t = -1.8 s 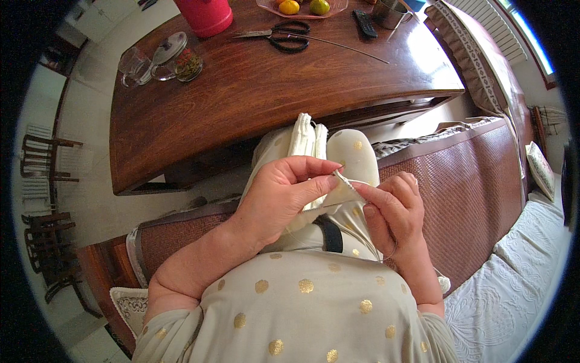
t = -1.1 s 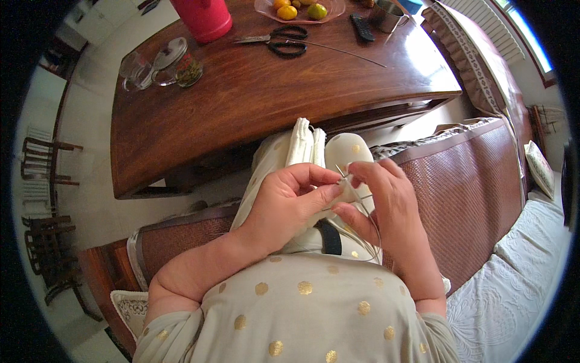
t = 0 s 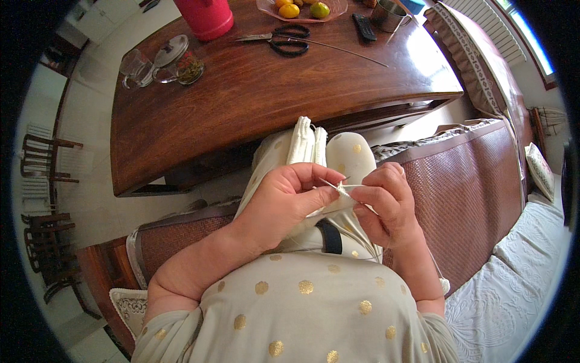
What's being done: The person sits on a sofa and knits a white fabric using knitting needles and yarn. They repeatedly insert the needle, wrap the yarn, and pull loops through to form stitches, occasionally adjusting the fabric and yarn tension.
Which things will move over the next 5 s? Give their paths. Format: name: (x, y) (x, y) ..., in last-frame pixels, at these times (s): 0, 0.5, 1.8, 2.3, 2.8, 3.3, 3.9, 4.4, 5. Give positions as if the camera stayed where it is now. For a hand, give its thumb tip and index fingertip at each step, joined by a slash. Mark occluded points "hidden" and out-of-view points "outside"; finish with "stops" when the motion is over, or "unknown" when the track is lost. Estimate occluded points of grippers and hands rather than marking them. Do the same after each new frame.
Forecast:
white knitted fabric: (310, 154) (310, 154) (325, 201) (312, 150) (320, 199) (318, 207) (310, 212) (310, 198) (318, 175)
straight metal knitting needle: (323, 213) (324, 211) (325, 205) (329, 206) (320, 197) (320, 212) (312, 215) (308, 211) (313, 204)
circular knitting needle: (348, 195) (351, 185) (349, 184) (355, 192) (348, 178) (349, 195) (358, 184) (353, 172) (358, 175)
left hand: (339, 192)/(344, 182) (339, 190)/(346, 180) (332, 183)/(334, 178) (336, 189)/(337, 180) (326, 176)/(326, 164) (336, 190)/(340, 182) (328, 192)/(331, 188) (292, 147)/(304, 153) (321, 213)/(325, 204)
right hand: (356, 204)/(353, 189) (360, 206)/(353, 179) (351, 201)/(361, 167) (329, 216)/(339, 157) (353, 200)/(349, 176) (359, 211)/(351, 192) (362, 192)/(362, 187) (369, 167)/(357, 180) (391, 153)/(352, 167)

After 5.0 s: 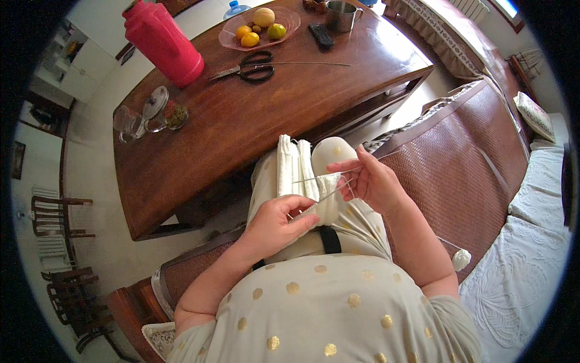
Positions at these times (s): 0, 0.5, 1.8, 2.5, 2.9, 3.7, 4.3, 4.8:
white knitted fabric: (301, 183) (296, 192) (292, 196) (288, 150) (289, 145) (290, 135) (297, 152) (300, 160)
straight metal knitting needle: (304, 210) (284, 192) (288, 166) (292, 104) (298, 95) (276, 93) (294, 114) (297, 129)
circular knitting needle: (337, 174) (313, 160) (323, 112) (336, 55) (330, 54) (348, 55) (346, 94) (351, 102)
left hand: (312, 216)/(314, 207) (288, 201)/(299, 191) (275, 183)/(294, 168) (270, 109)/(288, 100) (281, 104)/(297, 94) (239, 103)/(248, 102) (248, 117)/(257, 114) (247, 126)/(261, 121)
right hand: (362, 146)/(330, 169) (429, 162)/(405, 177) (361, 123)/(347, 104) (353, 77)/(342, 65) (356, 80)/(345, 50) (371, 81)/(365, 55) (357, 107)/(350, 105) (364, 115)/(355, 109)

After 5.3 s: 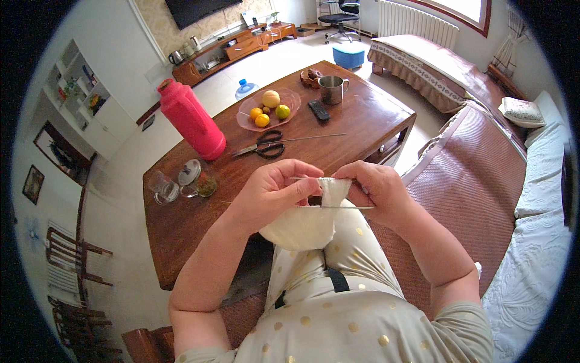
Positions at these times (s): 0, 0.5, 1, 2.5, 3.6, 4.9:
white knitted fabric: (304, 223) (304, 222) (299, 222) (284, 219) (315, 240) (321, 249)
straight metal knitting needle: (308, 207) (307, 200) (298, 206) (274, 193) (307, 223) (309, 236)
circular knitting needle: (333, 179) (330, 174) (323, 172) (298, 153) (334, 189) (340, 203)
left hand: (316, 182)/(320, 176) (310, 178)/(312, 173) (303, 183)/(301, 178) (266, 167)/(266, 165) (301, 231)/(306, 223) (304, 245)/(308, 236)
right hand: (346, 185)/(339, 175) (339, 183)/(338, 183) (335, 177)/(339, 177) (370, 242)/(362, 237) (336, 197)/(331, 204) (347, 205)/(335, 198)

